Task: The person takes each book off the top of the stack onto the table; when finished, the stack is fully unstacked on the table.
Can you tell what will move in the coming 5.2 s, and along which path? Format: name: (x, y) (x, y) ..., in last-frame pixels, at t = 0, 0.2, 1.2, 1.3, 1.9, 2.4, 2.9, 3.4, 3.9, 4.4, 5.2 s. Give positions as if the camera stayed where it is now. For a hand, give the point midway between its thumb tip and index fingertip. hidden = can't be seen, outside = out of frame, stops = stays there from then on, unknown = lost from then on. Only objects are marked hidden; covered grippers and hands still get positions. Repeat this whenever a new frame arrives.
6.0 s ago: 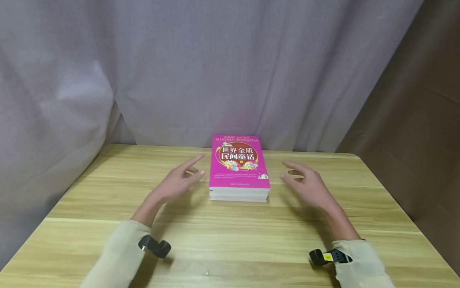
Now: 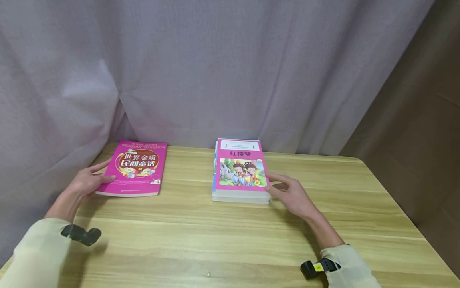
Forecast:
pink book with two cartoon children: (241, 166) (241, 166) (241, 166) (241, 166) (241, 166) (241, 166) (241, 166) (240, 166) (238, 167) (232, 167) (223, 171)
left hand: (120, 167) (118, 167) (111, 168) (112, 168) (157, 151) (201, 158) (228, 163) (234, 165) (231, 166) (223, 166) (212, 169)

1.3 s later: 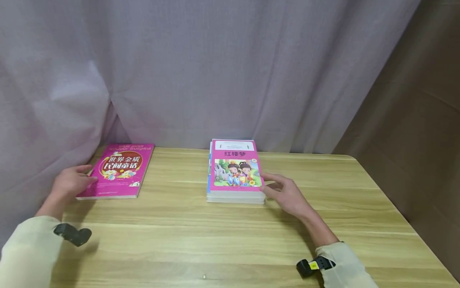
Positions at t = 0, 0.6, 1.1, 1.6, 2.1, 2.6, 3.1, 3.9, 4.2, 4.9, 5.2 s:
pink book with two cartoon children: (236, 166) (236, 166) (236, 166) (236, 166) (235, 166) (233, 167) (227, 167) (218, 172) (216, 173) (210, 164) (203, 156)
left hand: (101, 171) (148, 153) (195, 158) (223, 163) (229, 165) (225, 166) (217, 167) (206, 170) (204, 169) (196, 161) (188, 153)

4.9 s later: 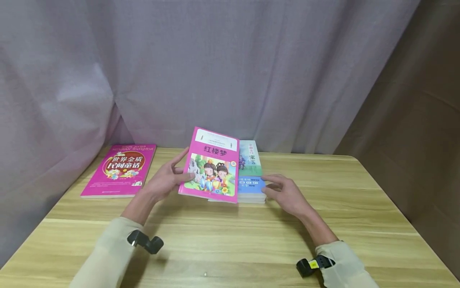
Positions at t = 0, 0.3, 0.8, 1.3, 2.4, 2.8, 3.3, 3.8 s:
pink book with two cartoon children: (212, 164) (204, 156) (190, 150) (178, 158) (180, 170) stops
left hand: (198, 160) (190, 153) (177, 147) (166, 154) (173, 168) (170, 170) (169, 172) unknown

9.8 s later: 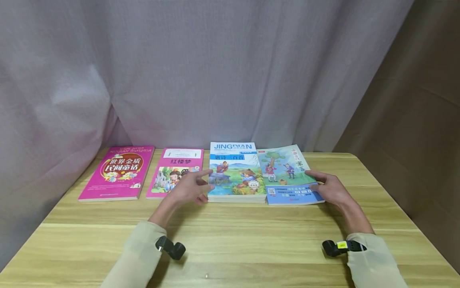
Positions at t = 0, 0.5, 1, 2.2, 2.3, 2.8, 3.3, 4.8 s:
blue and white JINGDIAN poetry book: (235, 169) (235, 169) (235, 169) (235, 169) (235, 169) (239, 171) (249, 176) (265, 176)
right hand: (315, 179) (317, 170) (297, 161) (262, 181) (262, 181) (270, 183) (273, 183) (289, 173)

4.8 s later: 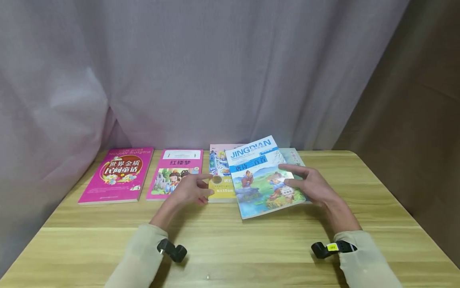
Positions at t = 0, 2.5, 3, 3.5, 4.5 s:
blue and white JINGDIAN poetry book: (264, 176) (342, 172) (339, 172) (339, 173) (336, 175)
right hand: (289, 172) (369, 171) (368, 172) (368, 172) (374, 172)

